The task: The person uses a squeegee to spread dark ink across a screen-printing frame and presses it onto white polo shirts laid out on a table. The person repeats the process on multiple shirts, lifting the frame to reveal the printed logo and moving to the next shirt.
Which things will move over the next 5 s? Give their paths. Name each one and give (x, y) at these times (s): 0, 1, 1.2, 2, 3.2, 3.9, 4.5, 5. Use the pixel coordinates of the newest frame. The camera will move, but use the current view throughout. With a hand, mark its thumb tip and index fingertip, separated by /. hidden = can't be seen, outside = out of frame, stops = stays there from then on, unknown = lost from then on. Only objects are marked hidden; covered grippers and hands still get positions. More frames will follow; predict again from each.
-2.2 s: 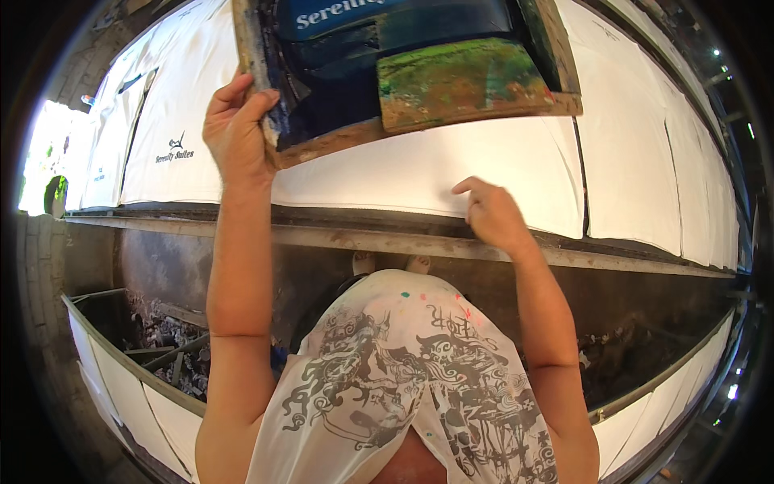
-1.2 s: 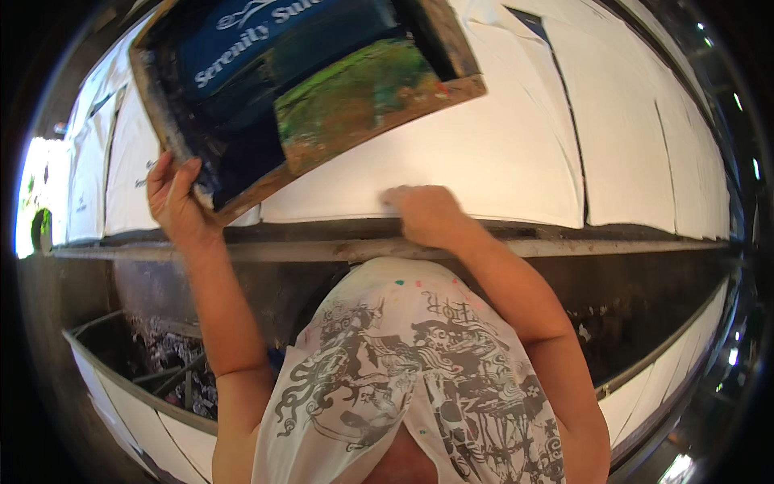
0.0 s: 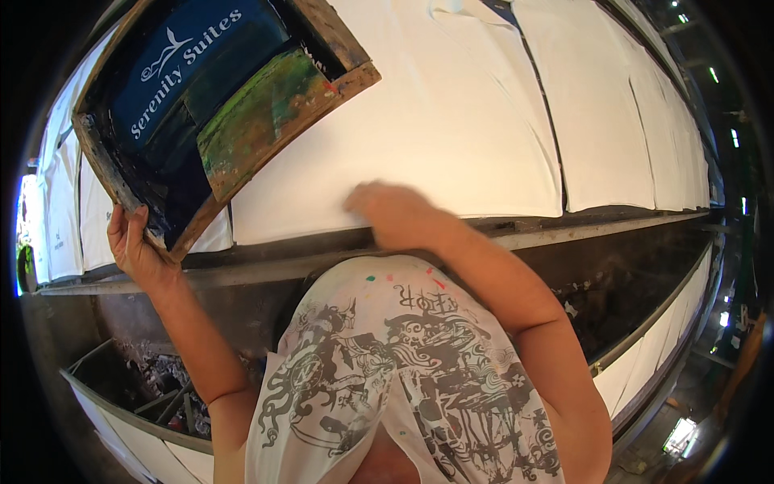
wooden screen-printing frame: (212, 106) (207, 105) (206, 107) (216, 106) (394, 147) stops
white shirt with folded corner: (405, 109) (398, 107) (402, 106) (407, 94) (338, 30) (384, 30) (362, 46) (362, 46)
left hand: (139, 209)/(122, 201) (141, 214)/(123, 207) (140, 215)/(122, 208) (144, 212)/(127, 203) (317, 202)/(307, 194) (300, 197)/(291, 192) (315, 201)/(303, 197) (312, 200)/(303, 198)
right hand: (377, 218)/(361, 209) (348, 222)/(328, 218) (393, 210)/(369, 207) (472, 209)/(451, 202) (492, 222)/(496, 196) (535, 124)/(547, 113) (491, 193)/(493, 167) (488, 198)/(496, 166)

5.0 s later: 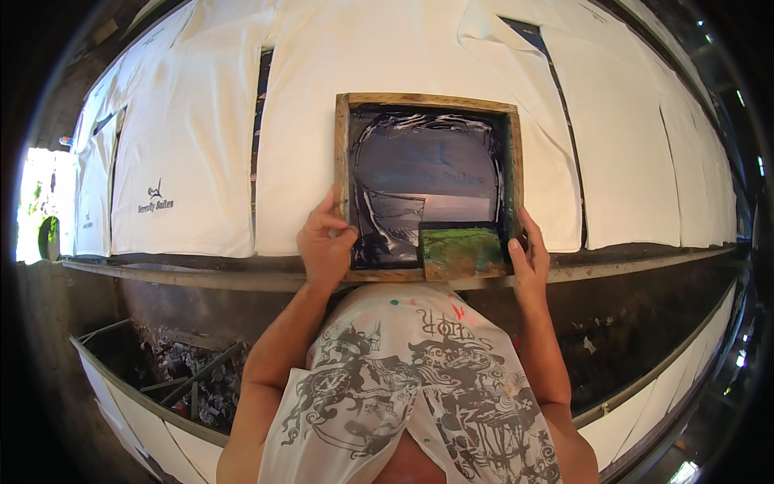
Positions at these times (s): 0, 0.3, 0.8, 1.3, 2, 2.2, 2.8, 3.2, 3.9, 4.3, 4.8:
green paint-stained squeegee: (461, 252) (459, 250) (460, 247) (465, 252) (429, 212) (417, 201) (415, 143) (420, 126) (432, 174) (461, 195) (448, 215)
left hand: (350, 229)/(342, 227) (350, 229)/(343, 226) (342, 209)/(333, 171) (337, 147)/(370, 100) (339, 145)/(382, 107) (344, 148)/(383, 110) (349, 139)/(372, 123) (349, 136)/(376, 122) (335, 141)/(372, 107) (329, 137)/(371, 104) (339, 139)/(376, 106)
right hand: (510, 241)/(520, 211) (476, 286)/(465, 262) (494, 260)/(471, 238) (488, 272)/(470, 253) (455, 226)/(429, 207) (438, 216)/(417, 194) (441, 147)/(421, 134) (446, 133)/(426, 121) (452, 172)/(431, 173) (486, 204)/(463, 192) (482, 227)/(459, 210)

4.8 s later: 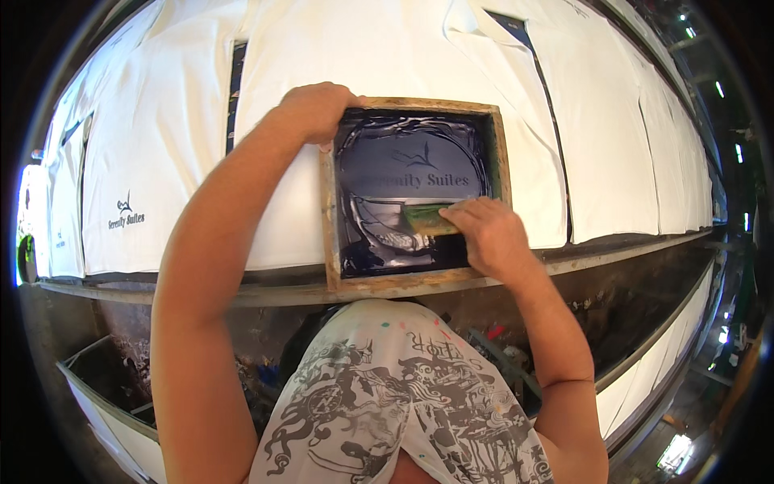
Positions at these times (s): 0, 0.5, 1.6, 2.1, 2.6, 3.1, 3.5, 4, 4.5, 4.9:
green paint-stained squeegee: (438, 218) (395, 148) (432, 215) (393, 138) (407, 215) (438, 162) (442, 223) (419, 171) (398, 200) (430, 139)
left hand: (318, 139)/(358, 102) (326, 145)/(365, 105) (316, 140)/(359, 104) (322, 144)/(362, 106) (320, 143)/(360, 105) (315, 144)/(357, 107) (319, 142)/(347, 99) (329, 179)/(333, 163) (333, 188)/(337, 171) (333, 181)/(337, 163)
right hand: (472, 229)/(449, 212) (420, 156)/(397, 141) (462, 226)/(434, 209) (421, 148)/(392, 133) (446, 216)/(417, 201) (475, 166)/(446, 154) (468, 234)/(446, 216) (446, 171)/(419, 167) (423, 210)/(393, 192) (466, 144)/(433, 132)

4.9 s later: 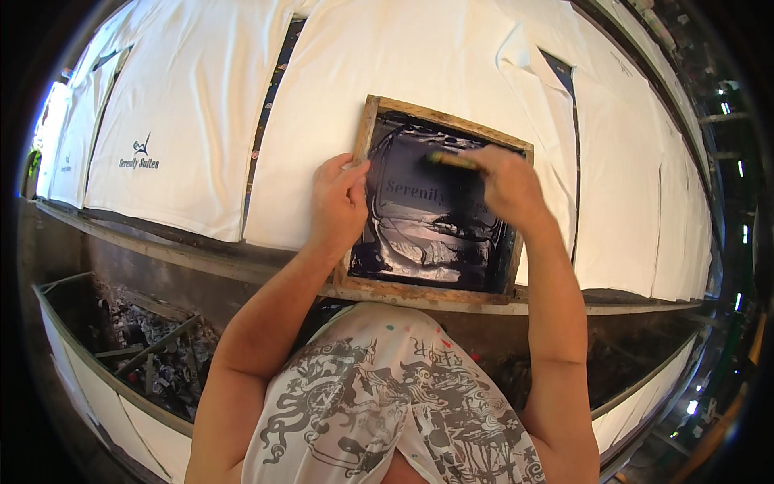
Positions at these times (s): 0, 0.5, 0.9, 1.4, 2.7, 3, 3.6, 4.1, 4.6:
green paint-stained squeegee: (460, 161) (437, 225) (416, 185) (432, 159) (457, 252) (446, 196) (416, 227) (427, 141) (442, 200)
right hand: (493, 174)/(465, 155) (475, 233)/(447, 216) (443, 201)/(418, 178) (464, 167)/(442, 152) (479, 264)/(461, 246) (480, 202)/(454, 186) (442, 240)/(421, 219) (455, 156)/(431, 138) (469, 199)/(445, 193)

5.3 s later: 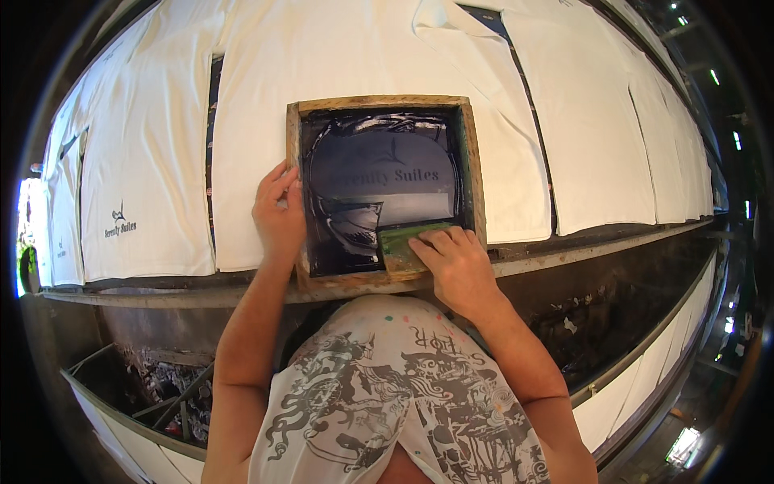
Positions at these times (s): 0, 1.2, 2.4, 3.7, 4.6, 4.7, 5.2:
wooden screen-printing frame: (385, 194) (314, 206) (296, 302) (564, 211) (498, 260) (494, 243) (491, 229)
green paint-stained squeegee: (418, 247) (554, 273) stops
left hand: (295, 183)/(295, 166) (227, 289)/(224, 278) (232, 352)/(227, 350) (484, 261)/(492, 247) (429, 341)/(430, 332) (420, 323)/(419, 310) (402, 298)/(392, 274)
right hand: (433, 265)/(417, 241) (430, 291)/(420, 241) (394, 385)/(388, 349) (621, 273)/(611, 240) (575, 271)/(560, 239) (569, 262)/(555, 227) (565, 253)/(560, 223)

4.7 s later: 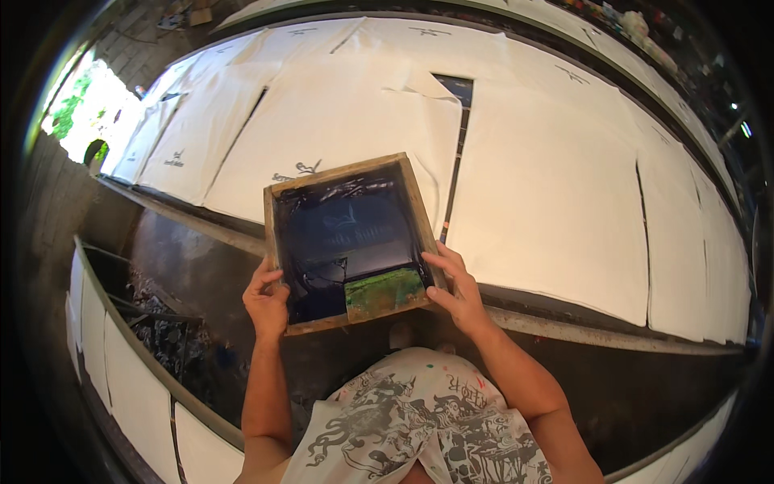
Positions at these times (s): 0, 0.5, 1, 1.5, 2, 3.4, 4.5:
wooden screen-printing frame: (351, 244) (362, 239) (374, 232) stops
white shirt: (551, 191) (551, 191) (554, 206) (555, 208) (552, 207) stops
left hand: (284, 288)/(282, 271) (286, 268)/(284, 245) (332, 268)/(337, 259) (533, 298)/(537, 293) (527, 290)/(535, 284) (524, 298)/(532, 293) (567, 271)/(575, 237)
right hand: (427, 292)/(424, 255) (428, 284)/(431, 252) (558, 299)/(565, 299) (578, 298)/(579, 296) (577, 303)/(578, 298) (584, 310)/(580, 302) (639, 317)/(643, 317)

